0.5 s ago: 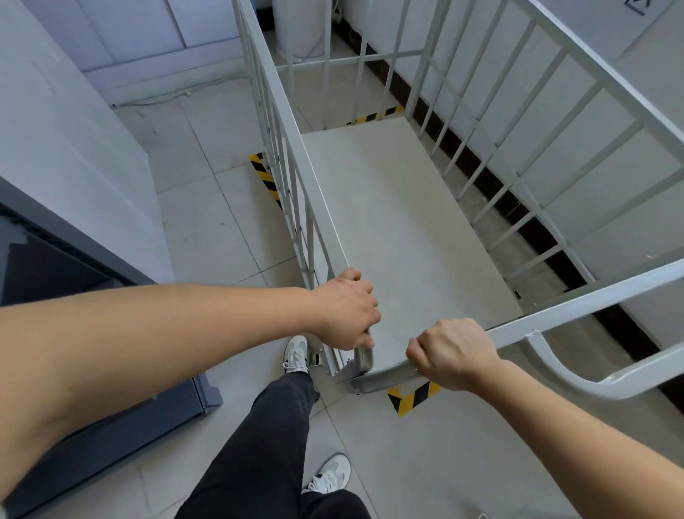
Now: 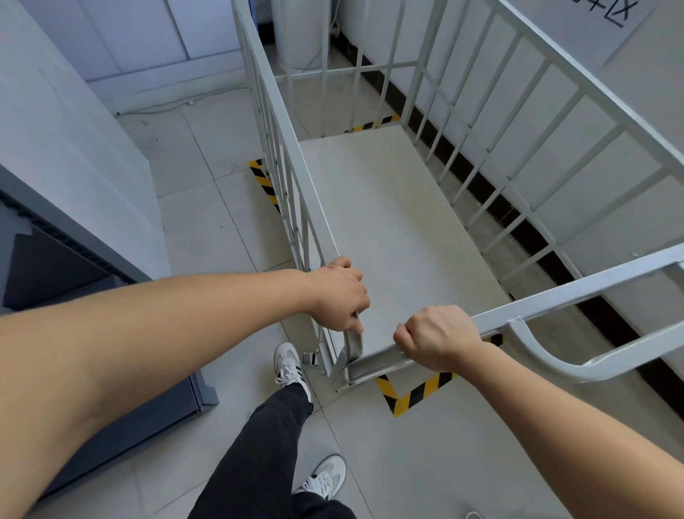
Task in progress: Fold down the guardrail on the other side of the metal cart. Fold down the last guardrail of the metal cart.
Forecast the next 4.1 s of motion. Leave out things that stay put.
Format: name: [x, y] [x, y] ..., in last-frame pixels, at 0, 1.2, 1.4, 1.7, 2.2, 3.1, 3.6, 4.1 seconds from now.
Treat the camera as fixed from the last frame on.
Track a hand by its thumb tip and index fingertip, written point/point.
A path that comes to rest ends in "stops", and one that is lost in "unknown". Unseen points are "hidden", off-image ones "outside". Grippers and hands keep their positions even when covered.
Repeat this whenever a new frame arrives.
white metal cage cart: [401, 209] [399, 189] [400, 187] [419, 200] [483, 232] [511, 205] [542, 211] [558, 211]
left hand: [367, 325]/[348, 312] [367, 326]/[349, 314] [373, 316]/[355, 310] [400, 306]/[384, 299] [500, 311]/[474, 313] [546, 308]/[502, 320] [564, 304]/[486, 312] [586, 299]/[502, 310]
right hand: [398, 319]/[429, 338] [396, 321]/[425, 333] [393, 316]/[425, 335] [424, 304]/[449, 326] [537, 313]/[526, 313] [632, 275]/[624, 267] [636, 275]/[642, 264] [634, 269]/[637, 257]

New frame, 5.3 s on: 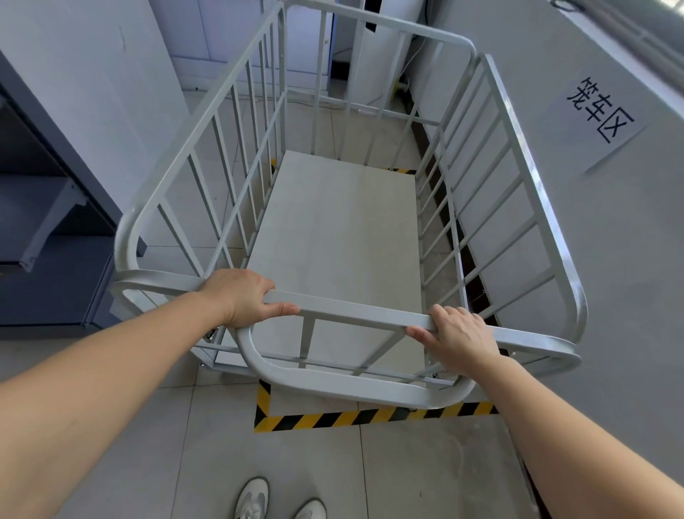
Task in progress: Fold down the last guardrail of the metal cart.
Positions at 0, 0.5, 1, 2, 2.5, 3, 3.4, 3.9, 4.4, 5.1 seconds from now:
white metal cage cart: [340, 235] [347, 230] [349, 234] [356, 234] [379, 249] [391, 237] [426, 236] [481, 234] [502, 221] [489, 228]
left hand: [298, 310]/[257, 302] [278, 312]/[268, 288] [287, 309]/[281, 284] [311, 348]/[295, 337] [336, 379]/[298, 380] [343, 383]/[305, 378] [396, 388]/[355, 385] [494, 378]/[441, 391] [518, 367]/[474, 374] [505, 368]/[467, 376]
right hand: [409, 325]/[436, 327] [414, 338]/[434, 302] [424, 324]/[445, 289] [394, 347]/[410, 345] [390, 384]/[402, 388] [406, 392]/[410, 394] [459, 394]/[452, 394] [543, 370]/[533, 373] [566, 360]/[554, 364] [556, 358]/[547, 359]

